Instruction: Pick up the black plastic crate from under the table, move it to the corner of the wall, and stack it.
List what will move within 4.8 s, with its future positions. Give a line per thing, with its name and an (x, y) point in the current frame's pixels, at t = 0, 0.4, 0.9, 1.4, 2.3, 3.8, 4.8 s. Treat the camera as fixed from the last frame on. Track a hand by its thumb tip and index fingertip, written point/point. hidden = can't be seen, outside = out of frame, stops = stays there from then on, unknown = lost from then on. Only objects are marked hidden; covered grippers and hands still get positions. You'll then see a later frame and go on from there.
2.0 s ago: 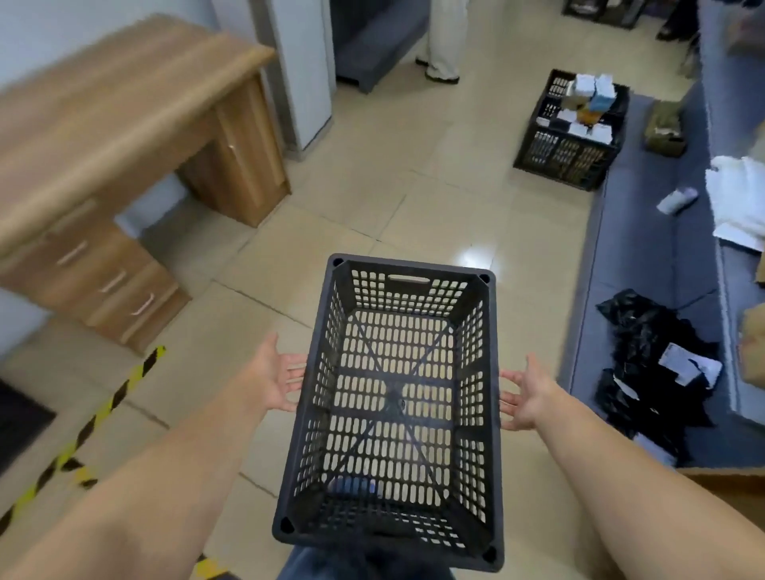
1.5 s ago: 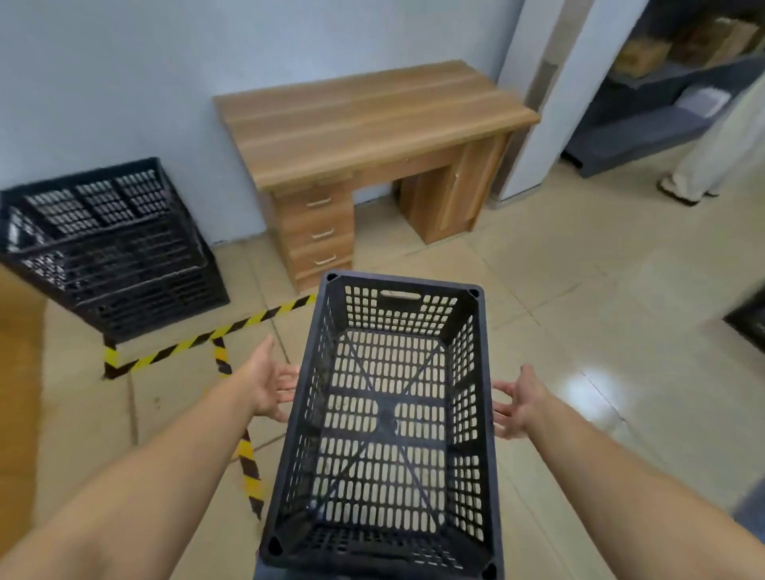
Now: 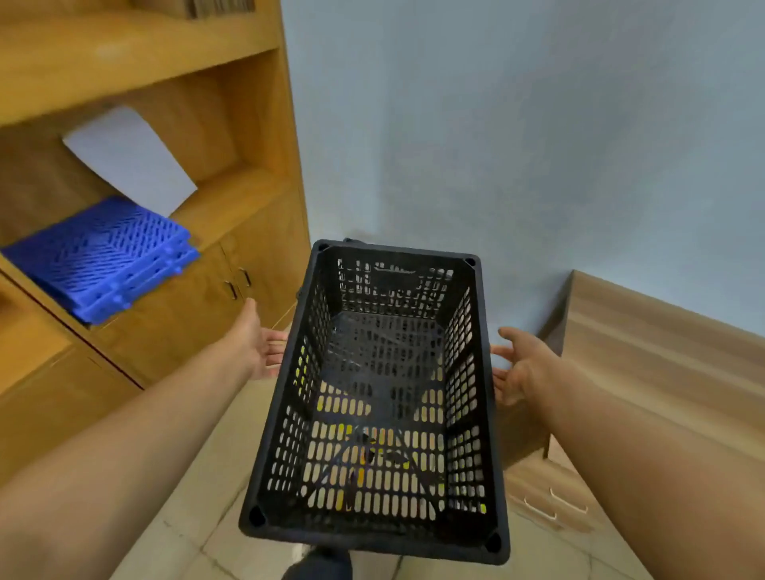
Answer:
black plastic crate: (382, 395) (381, 319) (387, 268) (406, 239) (399, 227) (379, 216) (371, 227)
left hand: (254, 297)/(296, 338) (265, 251)/(304, 284) (289, 223)/(318, 256) (312, 233)/(349, 260) (279, 187)/(280, 208) (313, 166)/(323, 177) (304, 203)/(307, 181)
right hand: (495, 331)/(480, 351) (465, 247)/(455, 268) (454, 191)/(447, 217) (444, 153)/(442, 183) (476, 163)/(455, 181) (489, 217)/(472, 228) (454, 243)/(472, 245)

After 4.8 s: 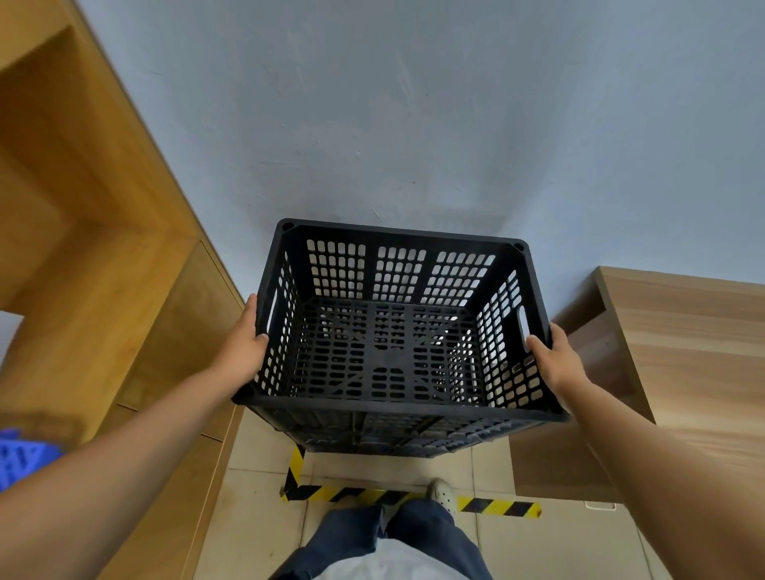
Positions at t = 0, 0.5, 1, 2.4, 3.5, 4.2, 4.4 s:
black plastic crate: (394, 341) (395, 335) (390, 337) (412, 299) (436, 287) (415, 276) (415, 276)
left hand: (264, 332)/(250, 287) (265, 321)/(254, 279) (266, 322)/(256, 285) (324, 249)/(310, 203) (422, 263)/(428, 214) (530, 355)/(561, 327) (584, 458)/(627, 435)
right hand: (530, 335)/(544, 322) (523, 328)/(544, 318) (519, 335)/(541, 319) (499, 278)/(522, 239) (493, 261)/(509, 228) (567, 448)/(639, 439) outside

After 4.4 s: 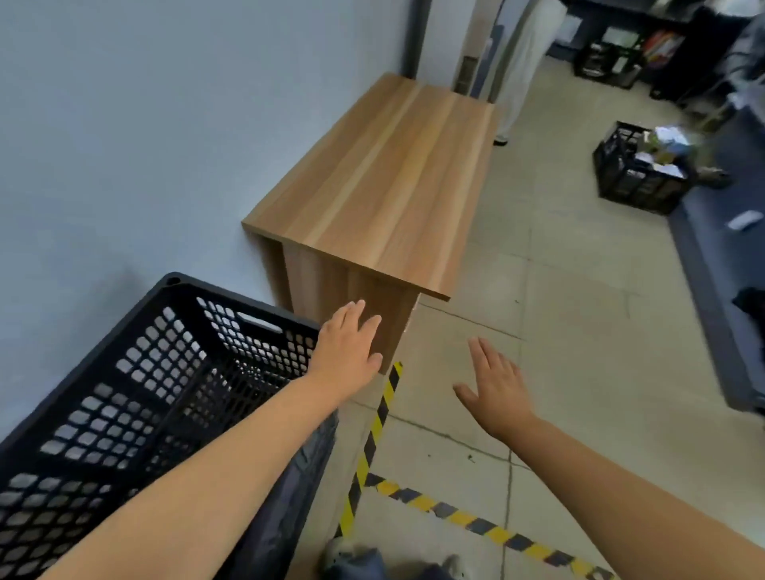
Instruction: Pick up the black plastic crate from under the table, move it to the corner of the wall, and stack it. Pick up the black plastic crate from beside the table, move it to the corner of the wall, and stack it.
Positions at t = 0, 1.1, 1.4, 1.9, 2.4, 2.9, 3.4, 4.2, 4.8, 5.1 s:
left hand: (380, 347)/(376, 307) outside outside outside outside outside outside outside outside outside
right hand: (455, 378)/(474, 332) outside outside outside outside outside outside outside outside outside

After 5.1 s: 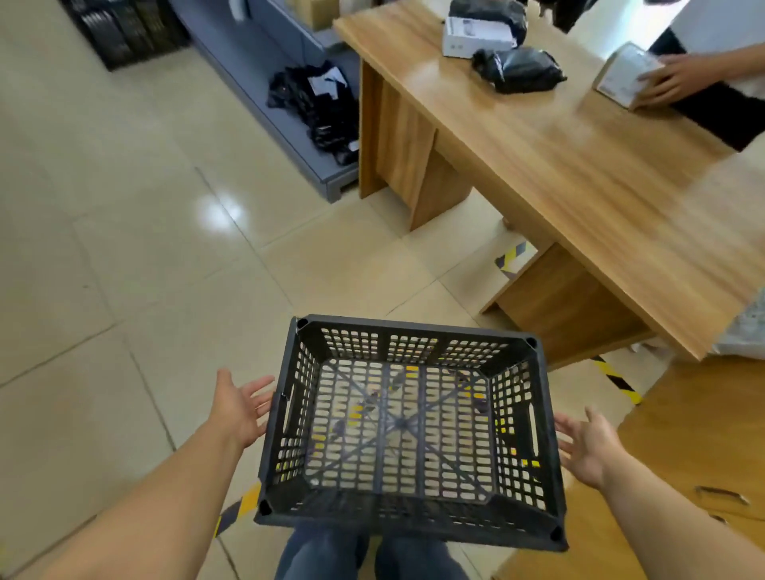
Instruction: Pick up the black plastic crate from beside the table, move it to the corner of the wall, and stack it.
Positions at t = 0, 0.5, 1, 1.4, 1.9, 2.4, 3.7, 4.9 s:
black plastic crate: (409, 428) (256, 408) (138, 409) (63, 441) outside outside hidden hidden
left hand: (227, 368)/(277, 378) outside/(30, 441) outside outside outside unknown
right hand: (585, 404)/(536, 416) (389, 293)/(363, 338) (198, 226)/(206, 280) outside/(39, 281) outside unknown

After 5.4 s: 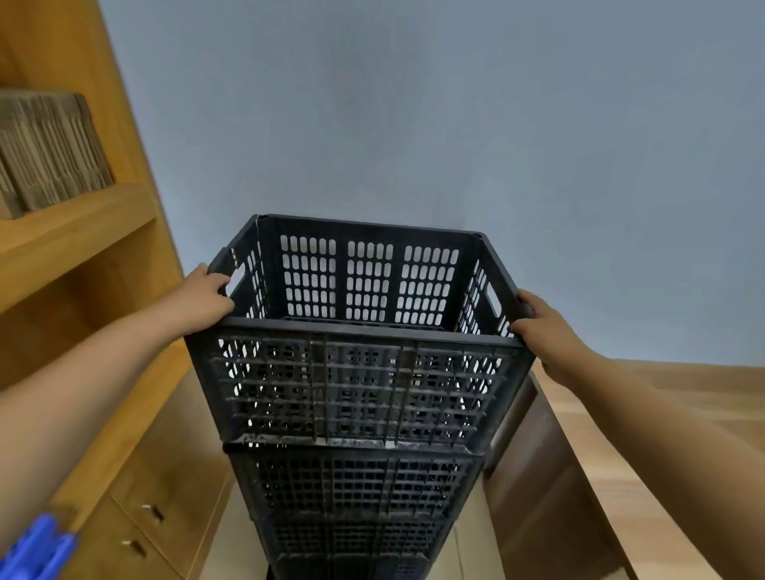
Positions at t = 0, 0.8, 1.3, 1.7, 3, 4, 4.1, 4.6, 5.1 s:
black plastic crate: (362, 335) (368, 345) (371, 342) (370, 343) (348, 334) (341, 332) (346, 330) (360, 323) (368, 310)
left hand: (229, 299)/(228, 275) (246, 302)/(233, 288) (248, 302)/(236, 286) (248, 304)/(239, 287) (296, 311)/(302, 307) (266, 274)/(266, 249) (268, 264)/(268, 236) (287, 236)/(281, 204) (359, 249)/(352, 217)
right hand: (516, 329)/(500, 294) (530, 335)/(516, 298) (529, 331)/(513, 297) (531, 321)/(513, 293) (468, 306)/(481, 286) (442, 292)/(464, 265) (444, 287)/(464, 264) (448, 252)/(461, 225) (440, 245)/(452, 220)

